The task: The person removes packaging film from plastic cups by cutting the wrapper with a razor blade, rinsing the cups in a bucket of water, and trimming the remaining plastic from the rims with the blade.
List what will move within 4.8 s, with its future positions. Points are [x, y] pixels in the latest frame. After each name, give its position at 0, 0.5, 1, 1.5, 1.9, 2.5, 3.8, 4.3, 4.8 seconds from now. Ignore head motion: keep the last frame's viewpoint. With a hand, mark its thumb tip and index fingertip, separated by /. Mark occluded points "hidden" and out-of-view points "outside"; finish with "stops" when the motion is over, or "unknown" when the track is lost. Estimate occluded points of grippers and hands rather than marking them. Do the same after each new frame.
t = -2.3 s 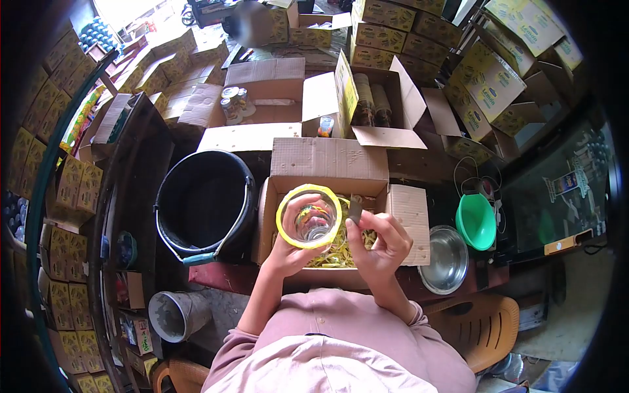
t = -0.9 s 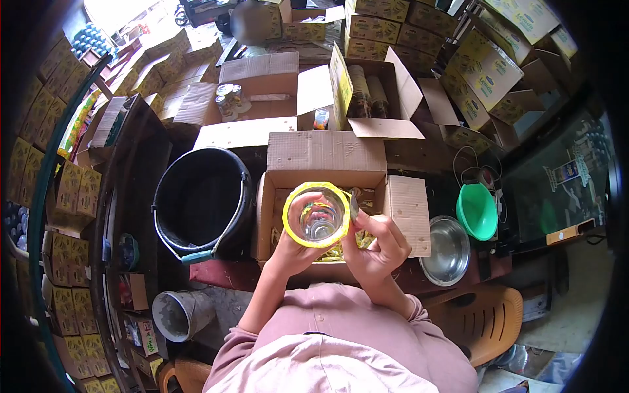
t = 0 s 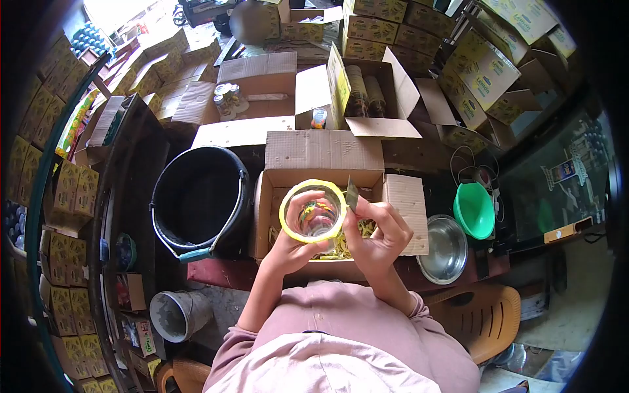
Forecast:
small metal razor blade: [352, 194] [352, 204] [353, 201] [357, 207] [357, 203] [359, 202] [353, 195] [350, 205] [350, 196]
left hand: [333, 242]/[318, 194] [334, 241]/[318, 192] [336, 244]/[320, 198] [339, 242]/[323, 195] [337, 243]/[322, 197] [338, 248]/[331, 203] [325, 230]/[311, 192] [334, 238]/[308, 191] [335, 240]/[306, 192]
right hand: [349, 211]/[355, 198] [347, 219]/[354, 209] [350, 215]/[357, 204] [353, 220]/[360, 211] [351, 219]/[359, 209] [356, 218]/[362, 206] [352, 213]/[357, 201] [349, 218]/[354, 208] [350, 212]/[355, 200]

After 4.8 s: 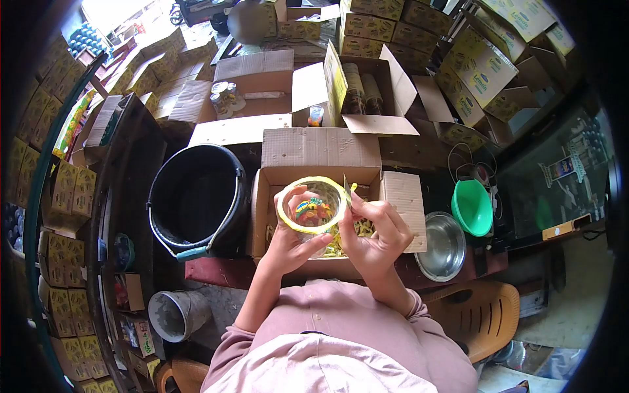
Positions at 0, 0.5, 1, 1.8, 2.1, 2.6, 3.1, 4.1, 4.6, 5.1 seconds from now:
clear plastic cup with yellow rim: [313, 211] [313, 212] [317, 215] [319, 216] [320, 211] [320, 209] [321, 208] [320, 212] [323, 211] [325, 214]
small metal razor blade: [347, 192] [353, 192] [350, 190] [357, 187] [356, 193] [352, 199] [354, 198] [361, 198] [359, 201] [359, 191]
left hand: [332, 237]/[303, 188] [330, 237]/[308, 186] [330, 243]/[312, 191] [327, 244]/[320, 190] [317, 228]/[313, 181] [328, 233]/[312, 181] [334, 231]/[314, 183] [331, 235]/[314, 183] [337, 235]/[315, 186] [334, 243]/[317, 190]
right hand: [347, 208]/[351, 196] [353, 210]/[357, 198] [352, 208]/[357, 196] [355, 207]/[360, 196] [354, 210]/[360, 199] [351, 212]/[356, 203] [352, 211]/[357, 204] [356, 215]/[363, 207] [353, 216]/[362, 210] [356, 210]/[362, 200]

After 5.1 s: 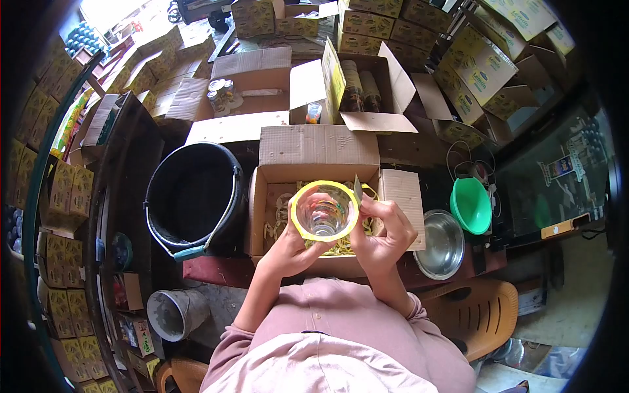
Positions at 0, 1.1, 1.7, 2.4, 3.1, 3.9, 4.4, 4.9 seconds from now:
left hand: [332, 242]/[315, 189] [327, 241]/[323, 201] [327, 247]/[322, 203] [332, 253]/[320, 198] [332, 233]/[322, 185] [333, 236]/[322, 191] [331, 247]/[331, 198] [328, 229]/[321, 189]

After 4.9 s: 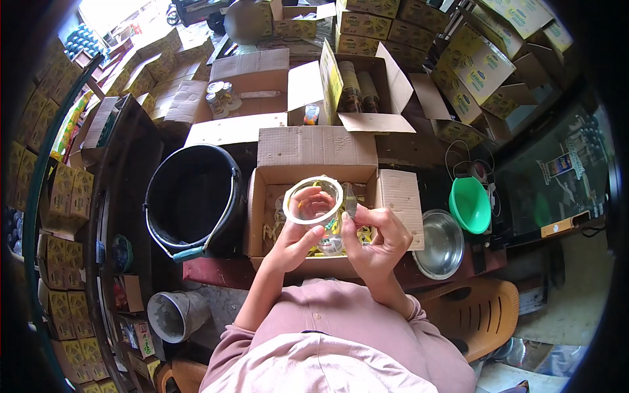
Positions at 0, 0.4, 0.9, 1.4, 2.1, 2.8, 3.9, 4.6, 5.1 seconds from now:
left hand: [324, 229]/[317, 189] [332, 234]/[308, 187] [330, 236]/[308, 191] [328, 234]/[313, 189] [333, 235]/[314, 193] [309, 220]/[311, 182] [327, 227]/[311, 184] [333, 226]/[310, 186] [334, 233]/[313, 188]

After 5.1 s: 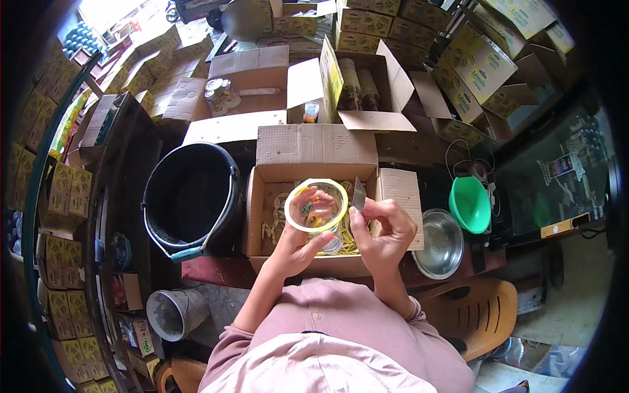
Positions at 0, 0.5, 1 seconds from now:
small metal razor blade: [359, 195] [363, 197] [354, 210]

